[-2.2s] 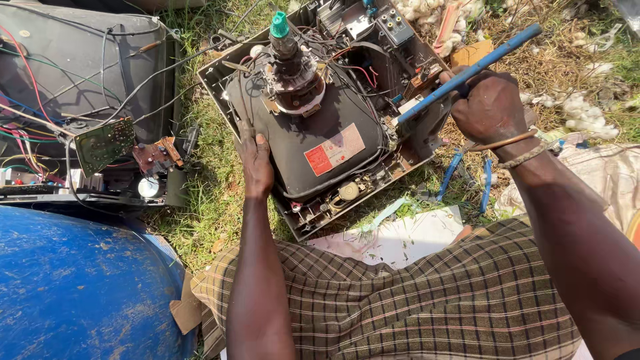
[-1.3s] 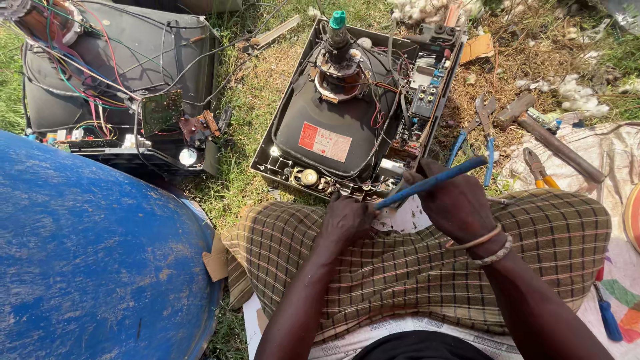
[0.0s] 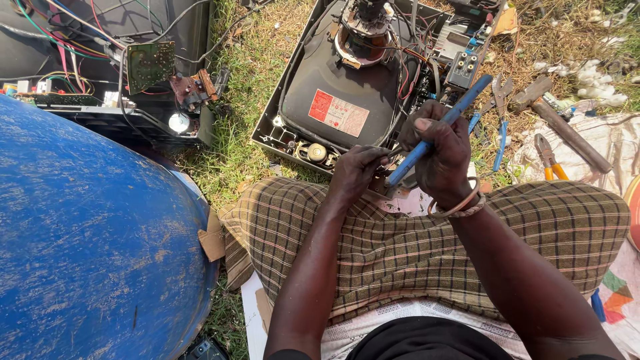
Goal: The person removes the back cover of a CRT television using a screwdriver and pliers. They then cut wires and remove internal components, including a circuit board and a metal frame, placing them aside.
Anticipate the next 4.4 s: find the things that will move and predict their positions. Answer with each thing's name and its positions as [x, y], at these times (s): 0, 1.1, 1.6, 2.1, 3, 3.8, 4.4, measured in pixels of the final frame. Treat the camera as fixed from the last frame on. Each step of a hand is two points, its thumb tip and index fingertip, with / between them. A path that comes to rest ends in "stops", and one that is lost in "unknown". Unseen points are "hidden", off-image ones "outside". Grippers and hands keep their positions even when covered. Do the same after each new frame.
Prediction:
blue T-handle socket wrench: [438, 132] [405, 131] [409, 140] [413, 154] [429, 126] [409, 124] [403, 130]
left hand: [386, 160]/[389, 150] [399, 149]/[404, 136] [414, 155]/[408, 145] [413, 146]/[414, 134] [411, 151]/[410, 133] [402, 150]/[400, 137] [389, 155]/[394, 140]
right hand: [425, 127]/[426, 132] [428, 123]/[413, 96] [418, 149]/[445, 115] [402, 193]/[410, 154] [395, 199]/[421, 163] [509, 104]/[486, 108] [398, 155]/[406, 136]

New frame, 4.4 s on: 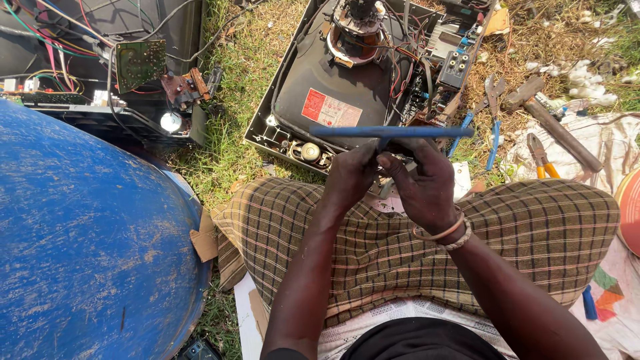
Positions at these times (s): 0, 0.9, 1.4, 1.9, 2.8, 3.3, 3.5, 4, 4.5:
blue T-handle socket wrench: [390, 133] [395, 148] [405, 156] [565, 229] [542, 198] [530, 197] stops
left hand: [378, 157]/[382, 142] [381, 164]/[377, 150] [361, 169]/[365, 160] [369, 168]/[367, 168] [356, 153]/[347, 147] [356, 158]/[353, 149] [343, 155]/[343, 147] [357, 168]/[343, 175] [353, 165]/[344, 167]
right hand: [384, 159]/[392, 139] [370, 162]/[375, 147] [385, 171]/[382, 157] [519, 226]/[520, 205] [511, 206]/[507, 198] [504, 208]/[501, 198] stops

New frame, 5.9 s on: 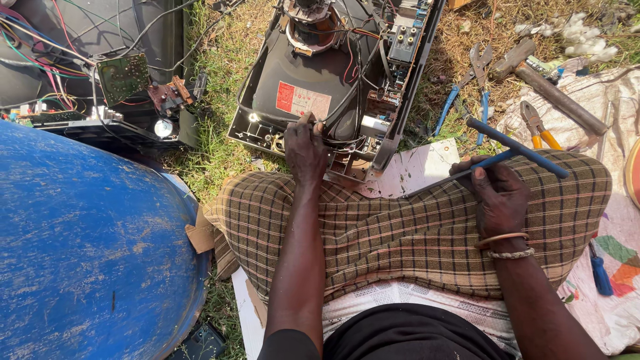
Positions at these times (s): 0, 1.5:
blue T-handle socket wrench: [503, 156] [486, 162]
small screw with washer: [318, 127] [288, 142]
left hand: [319, 122]/[307, 114] [269, 133]/[273, 127]

